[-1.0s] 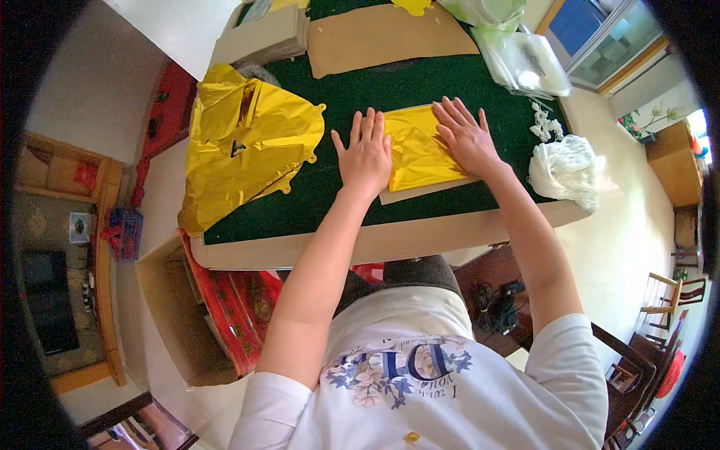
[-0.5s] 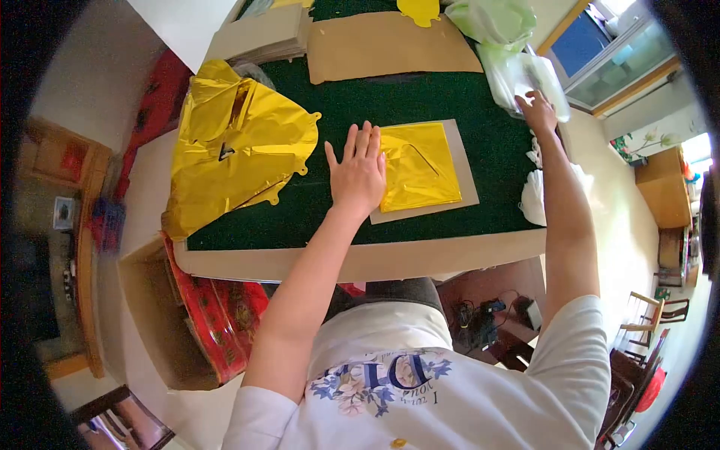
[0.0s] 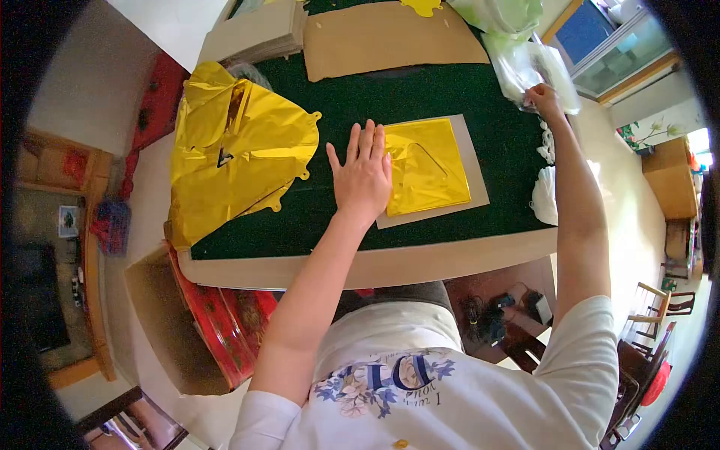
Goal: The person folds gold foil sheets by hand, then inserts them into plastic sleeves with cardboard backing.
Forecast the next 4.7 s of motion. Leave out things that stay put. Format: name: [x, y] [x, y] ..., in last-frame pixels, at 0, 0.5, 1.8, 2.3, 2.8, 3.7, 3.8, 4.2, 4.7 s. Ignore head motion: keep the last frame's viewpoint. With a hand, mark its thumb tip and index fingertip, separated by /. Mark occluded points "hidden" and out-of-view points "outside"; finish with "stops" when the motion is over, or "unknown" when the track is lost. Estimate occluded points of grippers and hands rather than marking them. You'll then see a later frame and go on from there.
folded gold foil sheet: [423, 165] [423, 165] [424, 163] [457, 154] [456, 171] [414, 172] [413, 173] [410, 175] [407, 175]
cardboard backing sheet: [429, 171] [429, 171] [430, 167] [459, 159] [459, 175] [412, 176] [411, 177] stops
clear plastic sleeve: [549, 77] [541, 64] [384, 66] [390, 95] [391, 105] [382, 104] stops
right hand: [523, 92]/[527, 93] [529, 80]/[531, 79] [451, 126]/[461, 109] [489, 124]/[498, 113] [488, 138]/[497, 123] [469, 155]/[470, 140] [468, 155]/[467, 140] [464, 153]/[462, 138] [465, 152]/[461, 132]

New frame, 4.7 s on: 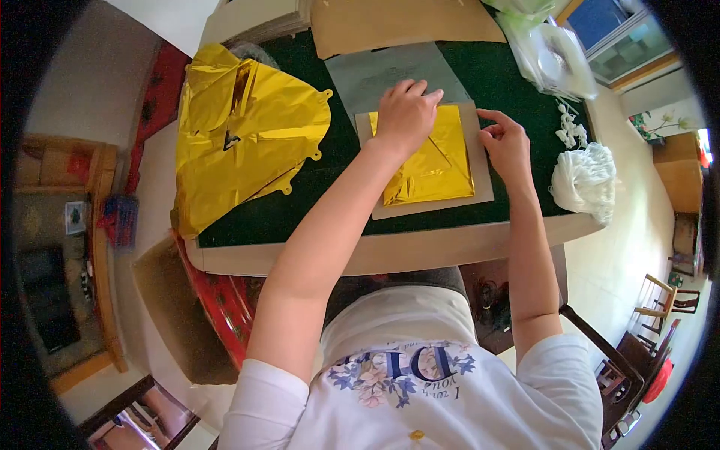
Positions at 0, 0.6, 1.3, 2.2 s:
folded gold foil sheet: [424, 155] [429, 161] [420, 164] [419, 176]
cardboard backing sheet: [424, 160] [428, 167] [420, 170] [418, 178]
left hand: [434, 104]/[437, 93] [433, 105]/[438, 94] [357, 136]/[362, 118] [352, 131]/[350, 122]
right hand: [484, 133]/[480, 112] [483, 131]/[479, 117] [444, 137]/[444, 114] [467, 123]/[464, 116]

